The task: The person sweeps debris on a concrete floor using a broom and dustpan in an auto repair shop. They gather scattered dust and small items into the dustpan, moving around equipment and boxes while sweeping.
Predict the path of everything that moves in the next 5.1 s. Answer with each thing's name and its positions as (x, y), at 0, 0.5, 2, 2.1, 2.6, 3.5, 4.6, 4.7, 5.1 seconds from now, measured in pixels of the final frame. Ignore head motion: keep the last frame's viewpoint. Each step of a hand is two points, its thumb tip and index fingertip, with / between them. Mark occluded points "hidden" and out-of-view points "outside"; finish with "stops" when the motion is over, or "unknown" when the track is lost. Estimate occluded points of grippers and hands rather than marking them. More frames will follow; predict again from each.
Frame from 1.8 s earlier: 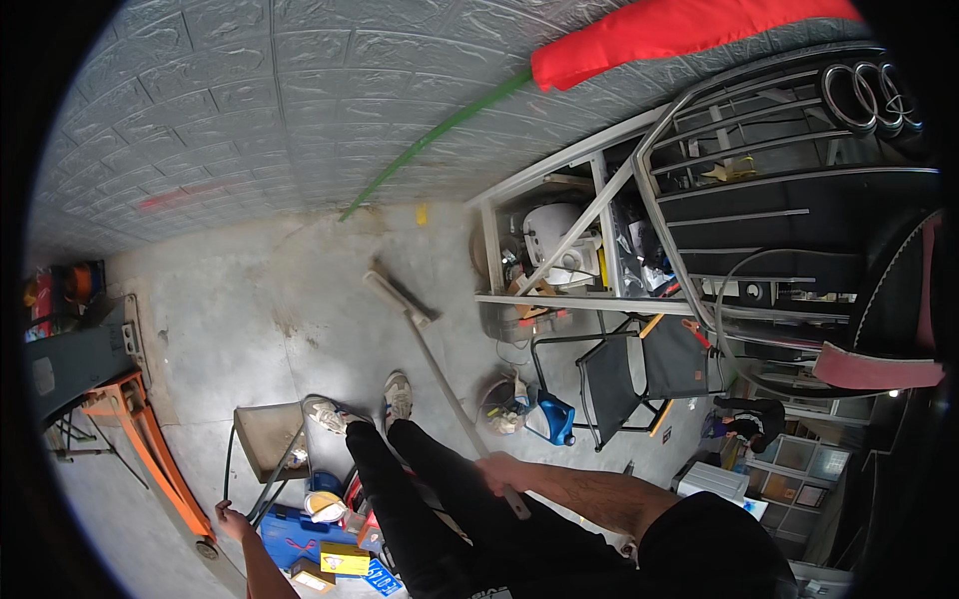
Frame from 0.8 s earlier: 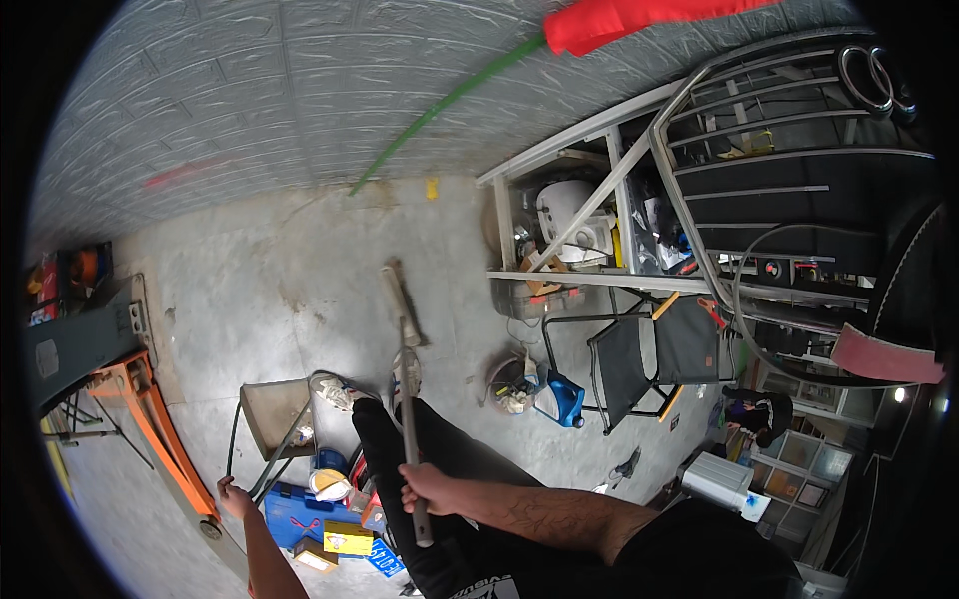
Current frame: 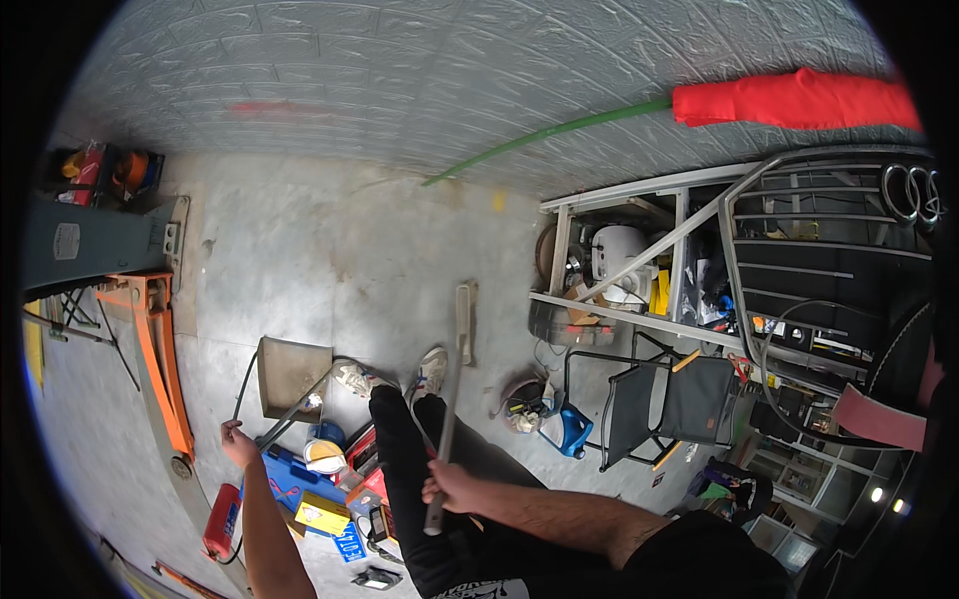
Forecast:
long-handled grey broom: (453, 389) (411, 377) (342, 262) (379, 276) (359, 304) (378, 282) (118, 253) (106, 248) (93, 248)
long-handled grey dustpan: (291, 383) (288, 381) (248, 396) (246, 397) (239, 400) (243, 399) (216, 407) stops
right hand: (426, 463)/(431, 473) (369, 445)/(376, 453) (420, 301)/(443, 305) (479, 330)/(502, 327) (485, 385)/(500, 379) (495, 313)/(512, 298) (134, 273)/(136, 283) (112, 248)/(116, 254) (81, 246)/(88, 230)

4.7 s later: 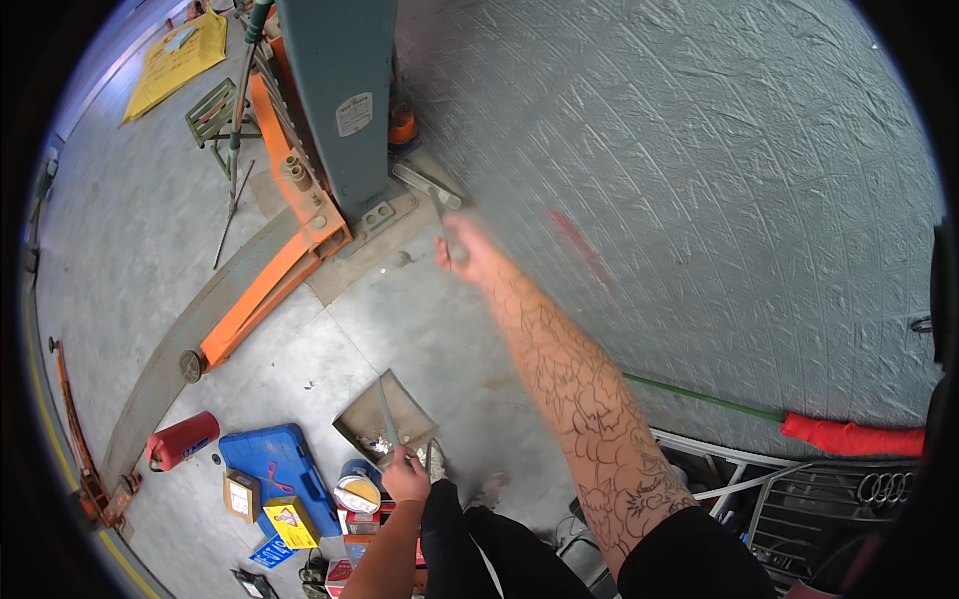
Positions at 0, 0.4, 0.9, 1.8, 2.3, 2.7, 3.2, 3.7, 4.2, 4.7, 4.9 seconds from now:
long-handled grey broom: (439, 208) (427, 188) (459, 213) (545, 329) (511, 335) (475, 267) (504, 282) (549, 376) (524, 319) (581, 444) (562, 415)
long-handled grey dustpan: (385, 421) (379, 418) (388, 416) (396, 420) (378, 424) (378, 423) (396, 413) (414, 410) (449, 425) (452, 436) (454, 440)
left hand: (412, 456)/(412, 457) (417, 459)/(417, 458) (413, 458)/(413, 458) (410, 457)/(412, 457) (416, 457)/(413, 456) (417, 459)/(414, 459) (412, 460)/(412, 459) (414, 456)/(414, 458) (407, 459)/(409, 461) (399, 453)/(400, 459) (392, 450)/(393, 454)
right hand: (450, 220)/(442, 226) (421, 169)/(436, 168) (458, 198)/(462, 203) (590, 343)/(575, 333) (556, 398)/(542, 374) (526, 321)/(514, 294) (576, 332)/(567, 319) (612, 461)/(615, 445) (560, 385)/(562, 380) (624, 523)/(631, 524) (592, 500)/(596, 501)

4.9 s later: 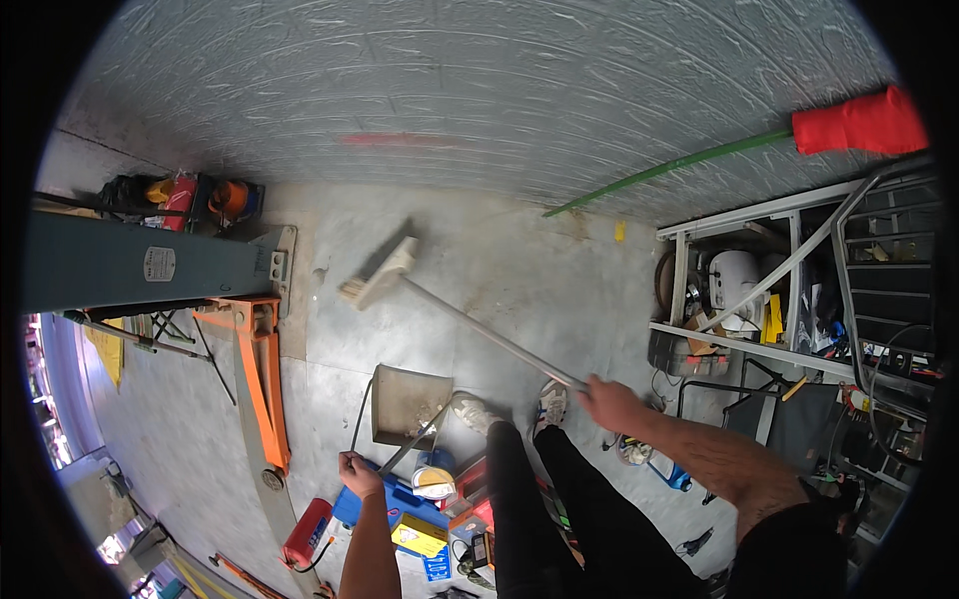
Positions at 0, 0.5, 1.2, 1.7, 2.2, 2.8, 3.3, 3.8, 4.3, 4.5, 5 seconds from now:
long-handled grey broom: (472, 322) (477, 326) (471, 341) (587, 335) (619, 369) (576, 376) (507, 372) (564, 405) (563, 399) (513, 404) (532, 421)
long-handled grey dustpan: (408, 410) (414, 412) (413, 413) (416, 412) (431, 400) (418, 347) (363, 346) (391, 354) (411, 334) (405, 328) (398, 316)
left hand: (353, 457)/(357, 459) (353, 459)/(359, 460) (352, 457)/(357, 458) (350, 457)/(356, 458) (352, 455)/(358, 457) (303, 381)/(312, 385) (273, 347)/(279, 352) (293, 343)/(297, 348) (292, 323)/(298, 332) (297, 314)/(300, 322) (322, 299)/(328, 304)
right hand: (579, 397)/(593, 390) (579, 372)/(583, 364) (572, 408)/(581, 400) (700, 374)/(703, 364) (697, 474)/(706, 468) (615, 475)/(620, 470) (531, 505)/(544, 501) (605, 501)/(608, 494) (530, 513)/(541, 509) (451, 516)/(475, 510) (442, 525)/(452, 531)

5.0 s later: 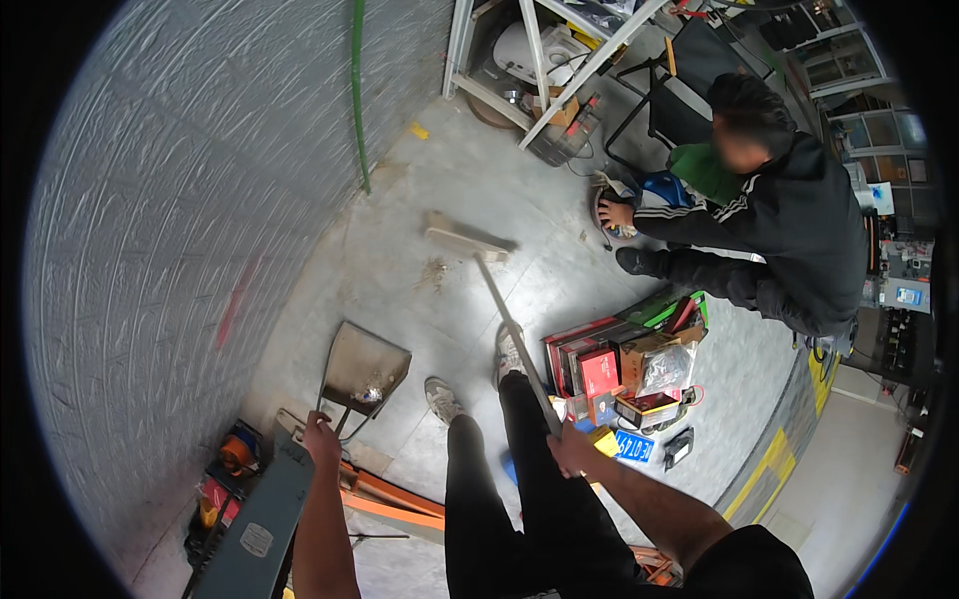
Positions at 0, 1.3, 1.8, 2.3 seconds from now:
long-handled grey broom: (505, 316) (472, 351) (450, 423) (426, 316)
long-handled grey dustpan: (363, 373) (351, 380) (350, 371) (352, 393)
left hand: (319, 426)/(326, 423) (345, 404)/(347, 404) (344, 406)/(347, 406) (329, 439)/(335, 439)
right hand: (547, 445)/(562, 440) (506, 417)/(503, 385) (496, 464)/(480, 439) (468, 362)/(456, 331)

